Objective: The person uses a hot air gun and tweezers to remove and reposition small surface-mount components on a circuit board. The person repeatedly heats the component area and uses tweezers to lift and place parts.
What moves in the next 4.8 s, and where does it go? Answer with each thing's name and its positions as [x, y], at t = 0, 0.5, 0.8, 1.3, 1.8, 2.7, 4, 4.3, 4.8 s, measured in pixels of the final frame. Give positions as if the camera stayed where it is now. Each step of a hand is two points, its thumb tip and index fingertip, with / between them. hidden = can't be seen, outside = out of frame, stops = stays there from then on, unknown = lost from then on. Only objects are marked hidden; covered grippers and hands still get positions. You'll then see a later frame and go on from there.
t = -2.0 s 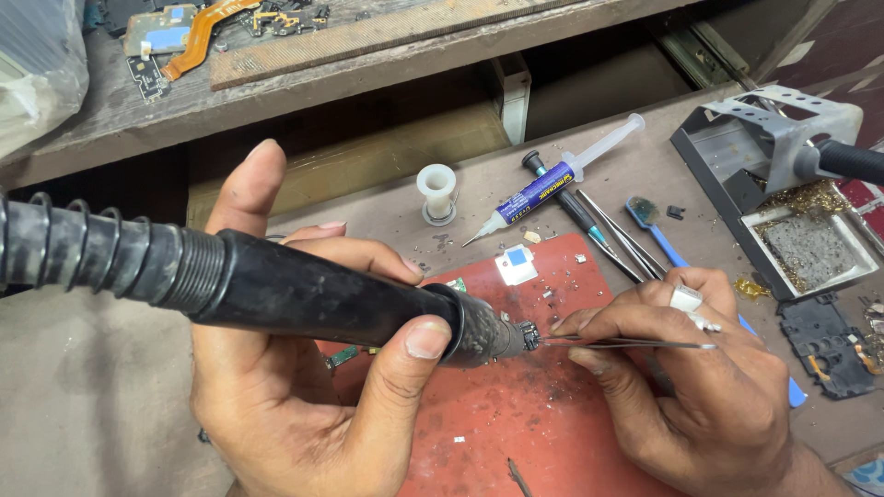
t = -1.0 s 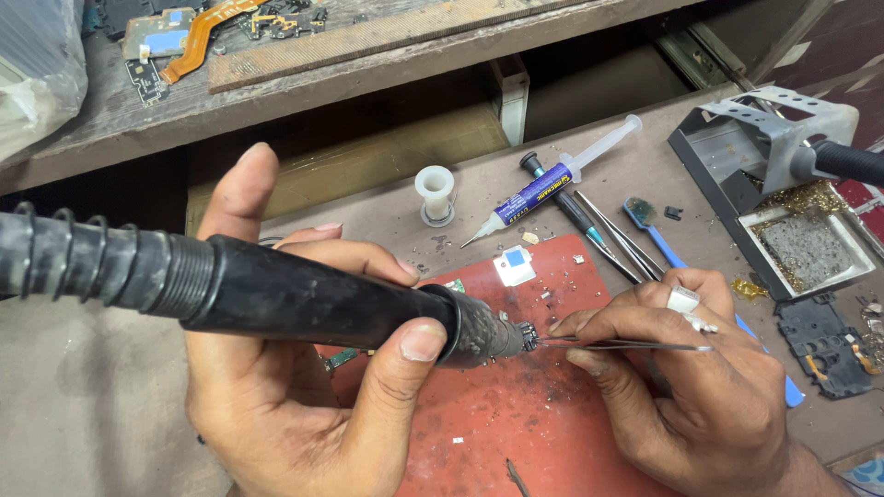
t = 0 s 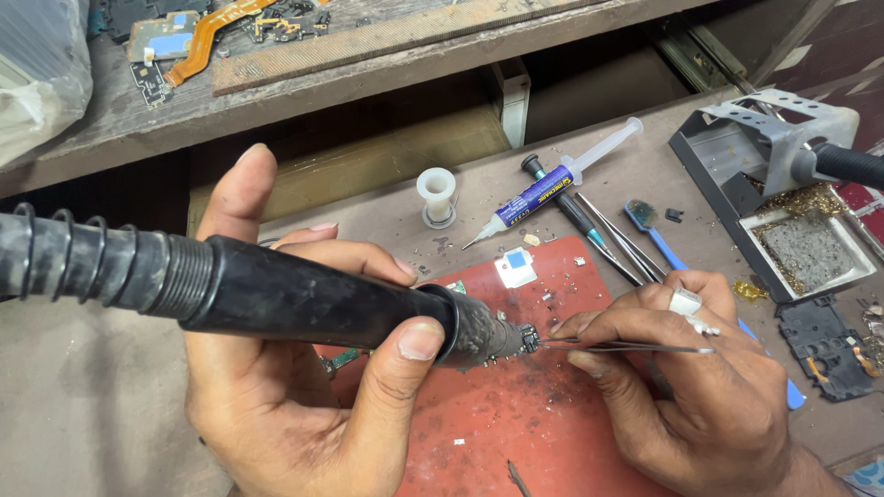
left hand: [434, 306]/[325, 240] [434, 311]/[329, 242] [434, 311]/[328, 242] [439, 311]/[337, 252] [436, 309]/[340, 252] [433, 317]/[357, 266] [433, 317]/[357, 263] [428, 316]/[352, 265] [429, 320]/[350, 260]

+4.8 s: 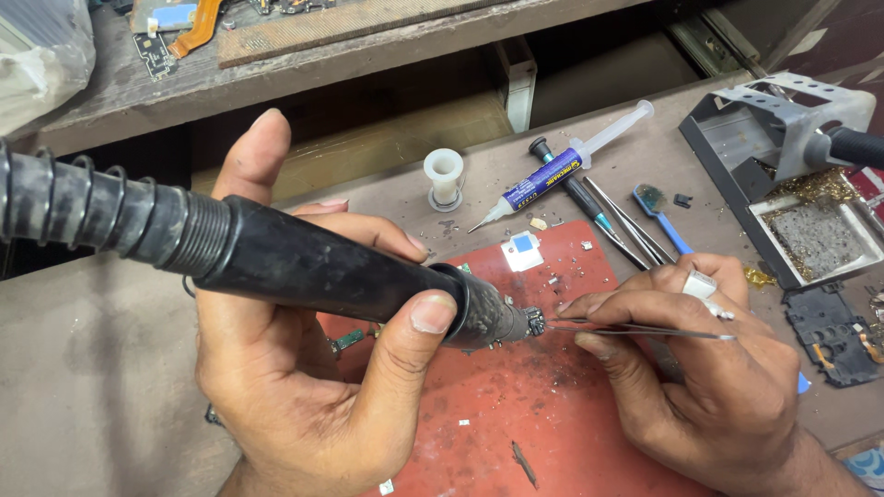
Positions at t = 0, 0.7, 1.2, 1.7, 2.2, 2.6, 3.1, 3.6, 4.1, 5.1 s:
black hot air gun: [303, 265] [298, 268] [300, 269] [300, 269] [296, 269] [181, 306] [126, 324] [157, 311] [193, 303] [226, 289]
metal tweezers: [641, 330] [654, 336] [637, 332] [635, 331] [646, 332] [694, 325] [708, 319] [766, 244] [761, 272] [729, 276]
left hand: [436, 295]/[355, 232] [434, 291]/[364, 242] [435, 294]/[358, 240] [435, 293]/[363, 242] [433, 295]/[348, 237] [377, 299]/[182, 218] [268, 258]/[77, 195] [282, 245]/[80, 177] [305, 246]/[96, 179] [381, 309]/[194, 224]
right hand: [575, 329]/[600, 306] [586, 327]/[613, 307] [578, 334]/[605, 319] [578, 332]/[607, 316] [589, 332]/[616, 313] [618, 313]/[666, 284] [635, 302]/[676, 276] [720, 263]/[758, 217] [700, 279]/[754, 244] [674, 280]/[708, 245]

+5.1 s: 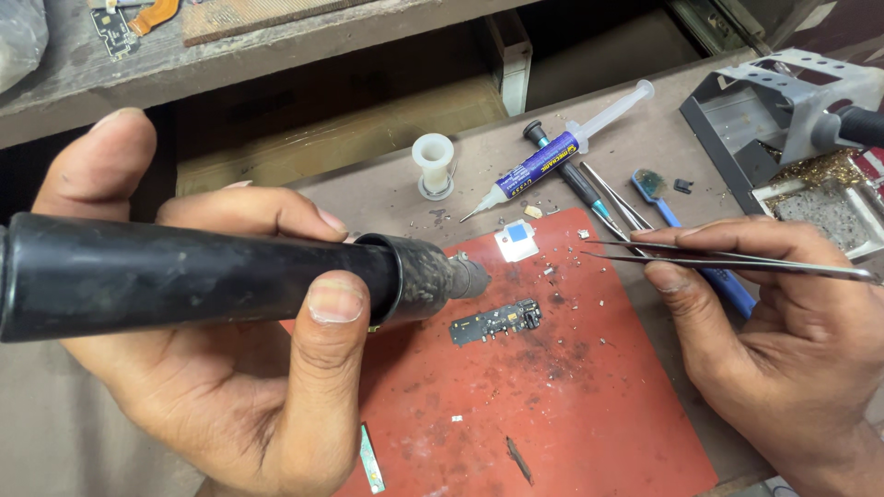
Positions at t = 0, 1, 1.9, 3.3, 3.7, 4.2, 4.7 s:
black hot air gun: [173, 276] [128, 318] [123, 320] [122, 314] [122, 312] [124, 309] [170, 287]
metal tweezers: [721, 260] [710, 264] [708, 265] [739, 260] [740, 258] [742, 257] [732, 260]
left hand: [342, 296]/[140, 208] [236, 246]/[29, 192] [222, 250]/[27, 190] [213, 261]/[23, 194] [295, 289]/[80, 207] [337, 307]/[110, 214] [346, 304]/[178, 214]
right hand: [663, 265]/[699, 228] [659, 262]/[686, 233] [659, 267]/[687, 234] [679, 260]/[718, 226] [679, 263]/[715, 226] [682, 263]/[726, 228] [677, 281]/[739, 209]

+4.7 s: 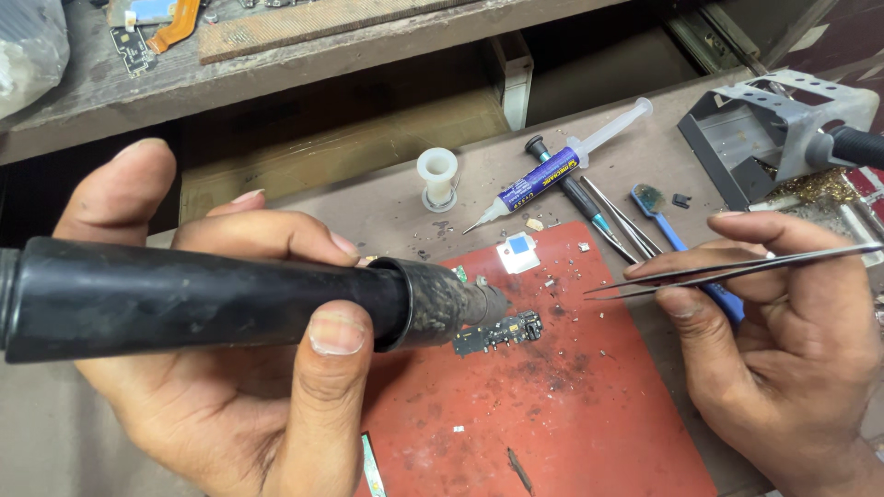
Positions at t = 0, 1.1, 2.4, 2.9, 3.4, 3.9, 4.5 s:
black hot air gun: [173, 300] [177, 287] [209, 292] [254, 298] [243, 295] [223, 296] [237, 294]
metal tweezers: [727, 271] [710, 268] [716, 278] [712, 298] [722, 277] [705, 281] [709, 290]
left hand: [346, 316]/[181, 226] [350, 303]/[178, 228] [377, 304]/[210, 244] [431, 297]/[252, 216] [419, 288]/[236, 213] [405, 289]/[211, 210] [412, 292]/[233, 208]
right hand: [673, 291]/[734, 220] [658, 294]/[726, 187] [665, 285]/[694, 248] [660, 297]/[699, 272] [673, 281]/[706, 255] [652, 278]/[680, 257] [653, 295]/[684, 266]

